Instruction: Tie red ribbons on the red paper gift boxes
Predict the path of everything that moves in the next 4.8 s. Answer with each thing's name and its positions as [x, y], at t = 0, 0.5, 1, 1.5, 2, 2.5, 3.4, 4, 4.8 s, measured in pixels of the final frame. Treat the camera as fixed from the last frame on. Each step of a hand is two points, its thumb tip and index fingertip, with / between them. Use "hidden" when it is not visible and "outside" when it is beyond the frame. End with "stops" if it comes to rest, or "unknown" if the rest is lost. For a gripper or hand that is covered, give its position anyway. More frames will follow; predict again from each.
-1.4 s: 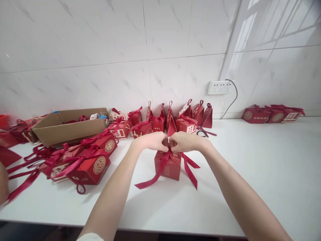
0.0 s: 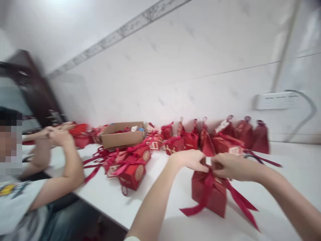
square red paper gift box: [210, 192] [209, 191] [210, 193] [208, 185] [207, 183] [208, 181] [207, 184] stops
red satin ribbon: [211, 179] [212, 183] [212, 181] [211, 173] [215, 171] [207, 147] [193, 139] [192, 138] [206, 148]
left hand: [206, 172]/[201, 169] [208, 172]/[203, 168] [207, 167]/[204, 164] [206, 159]/[209, 159] [204, 159]/[203, 160] [200, 133]/[200, 139] [194, 123]/[194, 122] [190, 119]/[193, 118] [197, 124]/[200, 121]

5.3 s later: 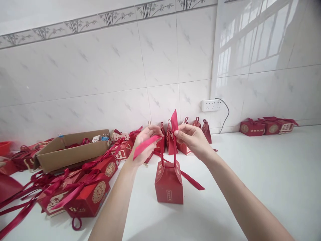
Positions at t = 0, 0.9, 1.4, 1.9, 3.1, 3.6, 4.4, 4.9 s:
square red paper gift box: [169, 184] [181, 188] [177, 195] [176, 197] [175, 196] [170, 203] [172, 197] [176, 194]
red satin ribbon: [168, 149] [173, 152] [172, 142] [171, 136] [165, 144] [177, 153] [173, 147] [173, 144]
left hand: [162, 143]/[160, 130] [159, 131]/[157, 135] [164, 130]/[162, 134] [172, 136]/[169, 139] [163, 129]/[167, 133] [175, 145]/[181, 146] [171, 135]/[171, 146] [161, 136]/[160, 146]
right hand: [174, 131]/[176, 135] [187, 123]/[188, 125] [175, 133]/[178, 135] [171, 143]/[173, 145] [170, 146]/[167, 150] [173, 151]/[176, 147] [175, 144]/[174, 145] [184, 138]/[182, 143]

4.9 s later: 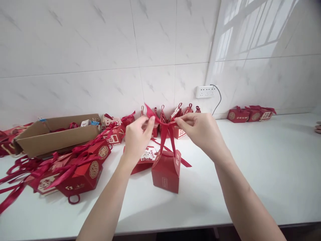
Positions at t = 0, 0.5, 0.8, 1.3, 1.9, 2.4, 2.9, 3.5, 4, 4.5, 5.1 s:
square red paper gift box: [167, 171] [167, 174] [167, 174] [173, 179] [175, 194] [172, 182] [173, 192] [175, 207] [176, 211] [176, 210] [177, 212]
red satin ribbon: [165, 127] [172, 155] [171, 160] [176, 166] [173, 138] [174, 165] [173, 183] [174, 193] [167, 190] [165, 186] [167, 184]
left hand: [153, 120]/[152, 130] [135, 150]/[134, 156] [129, 156]/[129, 162] [124, 154]/[121, 163] [168, 111]/[164, 121] [158, 157]/[157, 157] [161, 187]/[150, 195] [157, 195]/[148, 208] [159, 192]/[151, 197] [157, 194]/[160, 192] [161, 186]/[159, 194]
right hand: [177, 121]/[174, 127] [214, 155]/[215, 154] [222, 166]/[222, 165] [237, 159]/[239, 161] [174, 110]/[176, 108] [186, 165]/[197, 170] [183, 188]/[196, 190] [189, 195]/[201, 195] [172, 186]/[167, 193] [174, 181]/[167, 183] [175, 181]/[165, 188]

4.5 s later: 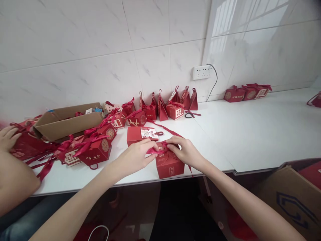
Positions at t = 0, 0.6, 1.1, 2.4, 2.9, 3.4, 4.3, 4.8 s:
red satin ribbon: [161, 149] [162, 146] [166, 145] [165, 145] [167, 145] [168, 147] [167, 151] [163, 155]
left hand: [155, 153]/[157, 153] [157, 146]/[156, 151] [165, 140]/[166, 144] [166, 146]/[167, 146] [165, 142]/[167, 147] [164, 143]/[164, 146] [156, 154]/[156, 153] [157, 156]/[158, 155]
right hand: [168, 145]/[163, 147] [169, 145]/[162, 150] [167, 148]/[167, 143] [168, 144]/[167, 145] [169, 144]/[169, 143] [170, 151]/[171, 152] [181, 148]/[180, 151] [158, 147]/[159, 150]

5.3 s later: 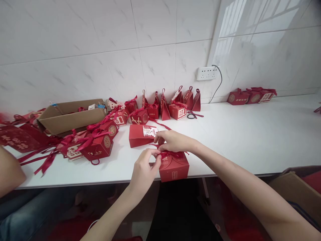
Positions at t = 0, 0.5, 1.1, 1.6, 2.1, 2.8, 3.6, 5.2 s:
square red paper gift box: [174, 165] [173, 163] [173, 162] [173, 161] [173, 161] [173, 162] [173, 160] [163, 165]
red satin ribbon: [165, 153] [170, 153] [169, 152] [170, 151] [171, 151] [171, 150] [171, 150] [162, 158]
left hand: [158, 156]/[160, 155] [158, 155]/[159, 155] [158, 153]/[157, 154] [157, 154]/[154, 158] [156, 151]/[155, 152] [169, 151]/[176, 149] [161, 151]/[156, 161] [141, 158]/[139, 153]
right hand: [162, 148]/[156, 146] [171, 136]/[175, 140] [177, 148]/[185, 157] [184, 149]/[190, 158] [188, 143]/[187, 157] [168, 134]/[172, 137] [183, 145]/[188, 154] [192, 172]/[195, 186]

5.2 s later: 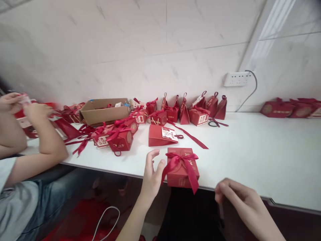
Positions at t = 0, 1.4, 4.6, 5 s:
square red paper gift box: [182, 168] [187, 169] [192, 168] [193, 168]
red satin ribbon: [182, 161] [187, 160] [194, 162] [194, 163]
pink lollipop packet: hidden [112, 119] [173, 169] [177, 171]
left hand: [161, 157]/[158, 151] [114, 118]/[114, 119] [184, 143]/[169, 143] [186, 143]/[172, 146]
right hand: [216, 182]/[216, 198] [194, 176]/[196, 153] [193, 180]/[198, 151] [193, 180]/[198, 150]

